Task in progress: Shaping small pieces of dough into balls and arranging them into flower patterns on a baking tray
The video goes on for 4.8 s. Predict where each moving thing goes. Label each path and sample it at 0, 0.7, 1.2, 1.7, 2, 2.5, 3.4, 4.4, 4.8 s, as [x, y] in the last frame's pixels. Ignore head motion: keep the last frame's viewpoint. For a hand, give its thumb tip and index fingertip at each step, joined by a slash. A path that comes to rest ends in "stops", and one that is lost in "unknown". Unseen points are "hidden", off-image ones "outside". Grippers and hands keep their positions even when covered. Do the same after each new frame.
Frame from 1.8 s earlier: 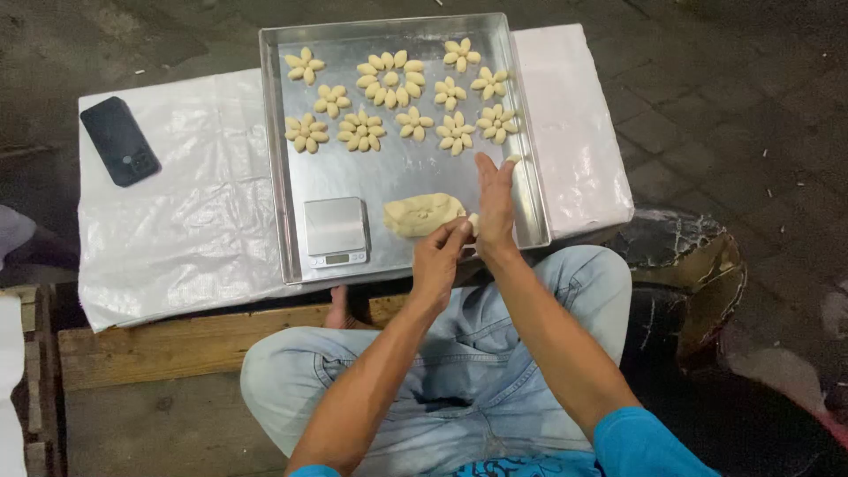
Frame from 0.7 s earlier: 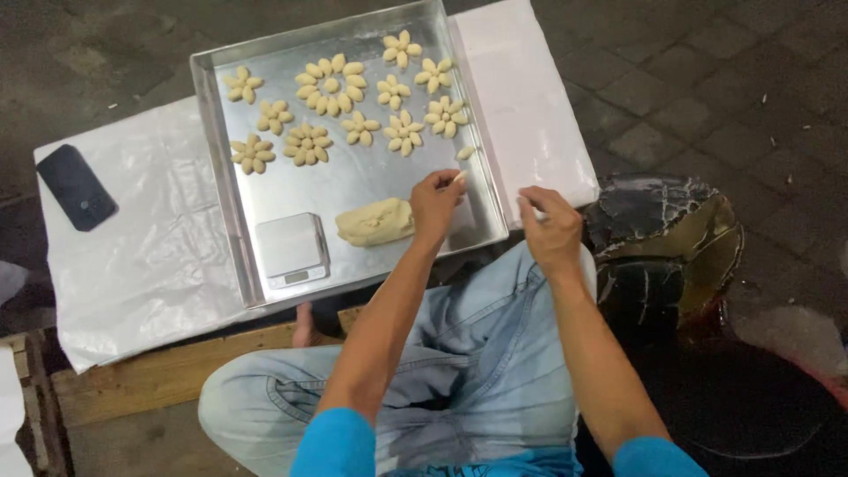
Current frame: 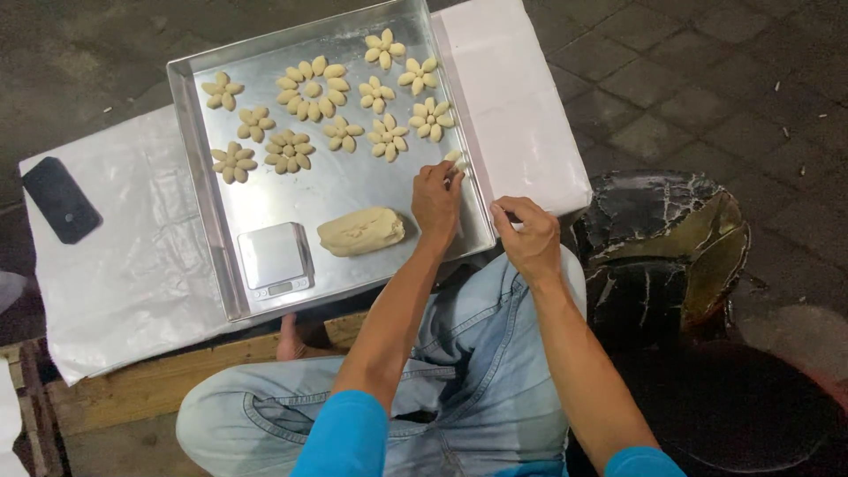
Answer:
small oval dough piece: hidden hidden hidden hidden hidden hidden [401, 229] [271, 250] [390, 272]
left hand: [461, 175]/[451, 166] [459, 176]/[451, 170] [375, 229]/[373, 206] [381, 264]/[375, 222] [374, 254]/[378, 221] [377, 243]/[359, 216] [406, 251]/[395, 228] [266, 259]/[259, 254] [389, 275]/[391, 262]
right hand: [494, 206]/[493, 207] [492, 208]/[490, 208] [464, 223]/[461, 214] [387, 240]/[380, 221] [393, 238]/[391, 230] [393, 244]/[391, 233] [416, 241]/[413, 221] [416, 240]/[415, 225] [390, 276]/[390, 259]

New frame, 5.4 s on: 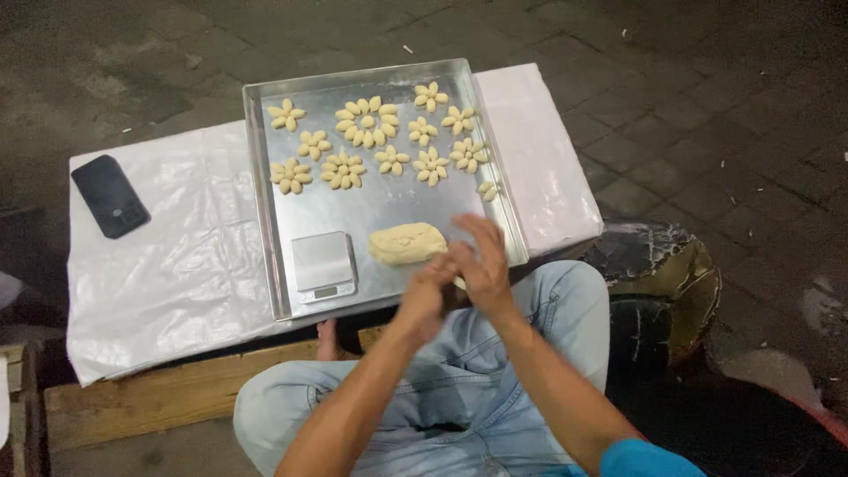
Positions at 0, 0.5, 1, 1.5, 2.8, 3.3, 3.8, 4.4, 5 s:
small oval dough piece: [458, 282] hidden hidden hidden hidden hidden hidden hidden [401, 267]
left hand: [457, 260]/[469, 258] [437, 290]/[427, 224] [404, 241]/[446, 253] [372, 251]/[402, 208] [376, 241]/[407, 203] [392, 249]/[434, 234] [386, 244]/[438, 229] [382, 237]/[430, 219] [340, 237]/[394, 201]
right hand: [454, 242]/[454, 222] [428, 255]/[427, 188] [414, 266]/[419, 201] [388, 287]/[396, 220] [381, 333]/[374, 247] [414, 249]/[413, 186] [407, 245]/[413, 191] [414, 223]/[423, 185] [397, 278]/[397, 255]

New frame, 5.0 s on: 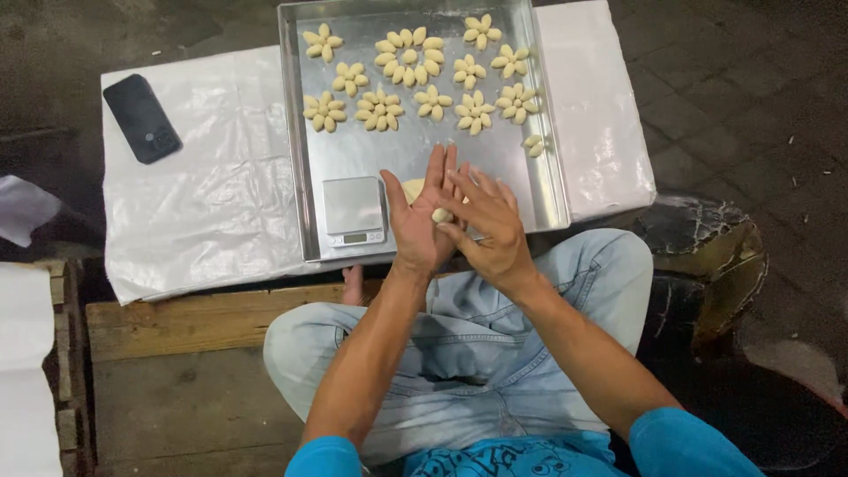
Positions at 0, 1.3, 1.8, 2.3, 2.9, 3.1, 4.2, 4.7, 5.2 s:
small oval dough piece: [537, 150] [537, 150] [537, 150] [537, 150] [537, 150] [537, 150] hidden [523, 139] hidden
small oval dough piece: [531, 140] [531, 140] [531, 140] [534, 139] [509, 147] stops
small oval dough piece: [441, 216] [506, 150] hidden hidden [502, 145] [503, 145] hidden hidden hidden
left hand: [380, 178]/[439, 144] [509, 146]/[510, 142] [524, 136]/[521, 132] [538, 137]/[537, 133] [500, 146]/[496, 139] [500, 152]/[506, 133] [538, 149]/[542, 136] [521, 138]/[525, 137] [524, 142]/[520, 141]
right hand: [438, 227]/[440, 203] [593, 139]/[590, 141] stops

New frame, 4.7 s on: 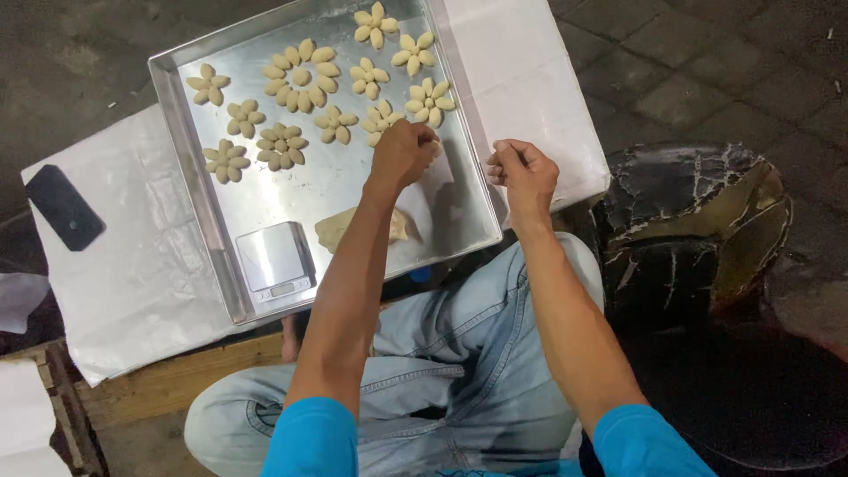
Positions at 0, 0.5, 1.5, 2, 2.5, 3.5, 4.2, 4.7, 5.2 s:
small oval dough piece: [436, 147] hidden hidden [423, 163] stops
small oval dough piece: hidden hidden hidden hidden hidden hidden [275, 254] [347, 260] [370, 277]
left hand: [431, 148]/[437, 145] [441, 150]/[438, 147] [438, 162]/[437, 150] [371, 256]/[360, 221] [375, 258]/[363, 228] [381, 243]/[381, 241] [259, 258]/[246, 252] [348, 267]/[343, 255] [364, 281]/[378, 261]
right hand: [500, 144]/[497, 147] [497, 144]/[496, 146] [497, 145]/[495, 146] [427, 216]/[425, 204] [398, 234]/[399, 221] [394, 256]/[390, 241] [436, 235]/[432, 232] [398, 272]/[404, 250] [376, 282]/[377, 269]

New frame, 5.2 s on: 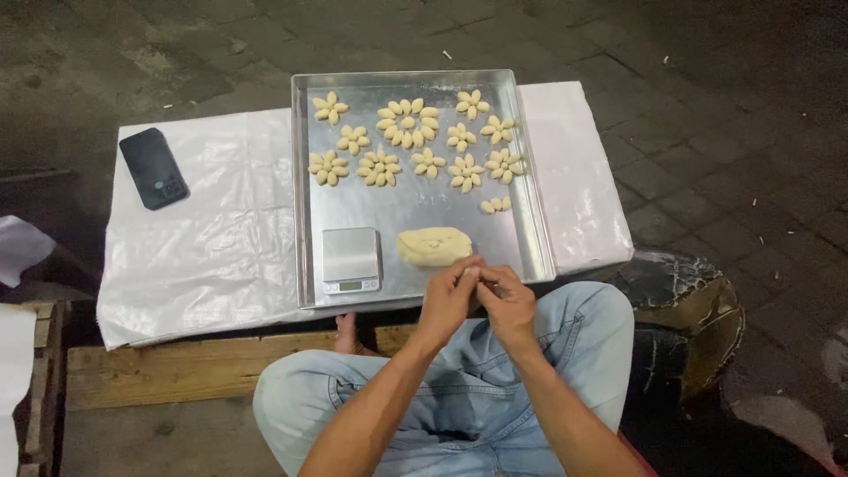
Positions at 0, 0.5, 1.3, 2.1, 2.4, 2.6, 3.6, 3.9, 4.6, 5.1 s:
left hand: [478, 269]/[484, 259] [473, 288]/[476, 271] [436, 254]/[472, 262] [450, 327]/[452, 269] [439, 285]/[455, 249] [464, 273]/[483, 270] [457, 230]/[487, 224] [464, 252]/[483, 238] [471, 260]/[491, 257] [429, 235]/[465, 228]
right hand: [473, 280]/[475, 268] [446, 287]/[444, 243] [474, 288]/[465, 241] [444, 304]/[447, 237] [430, 332]/[437, 256] [441, 284]/[447, 222] [442, 311]/[445, 245] [455, 297]/[464, 237] [430, 288]/[426, 231] [447, 263]/[452, 217]

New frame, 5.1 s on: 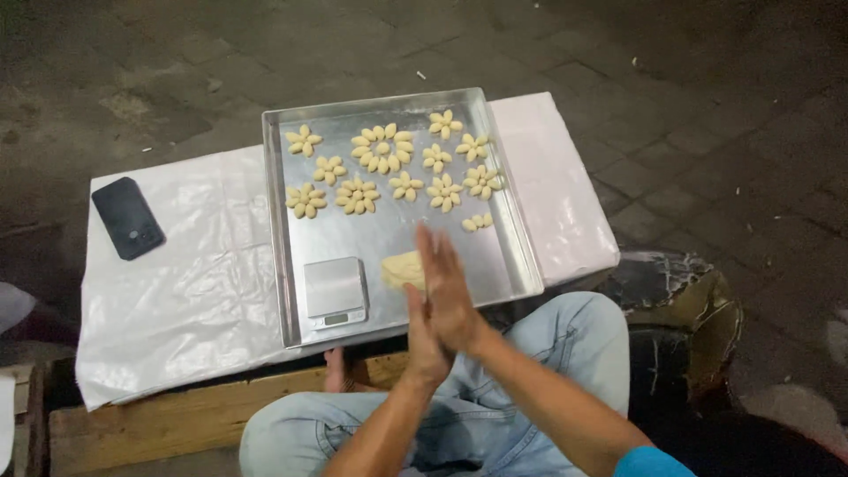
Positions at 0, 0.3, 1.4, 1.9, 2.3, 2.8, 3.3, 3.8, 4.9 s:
small oval dough piece: hidden hidden [459, 276] [493, 233] [492, 235] [492, 235] [492, 235] [492, 235] hidden
left hand: [402, 259]/[440, 247] [410, 264]/[440, 248] [380, 263]/[398, 243] [460, 284]/[461, 275] unknown
right hand: [421, 287]/[423, 239] [439, 266]/[436, 227] [452, 283]/[462, 262] [492, 233]/[489, 229] [565, 213]/[578, 197] [573, 216]/[595, 207] stops

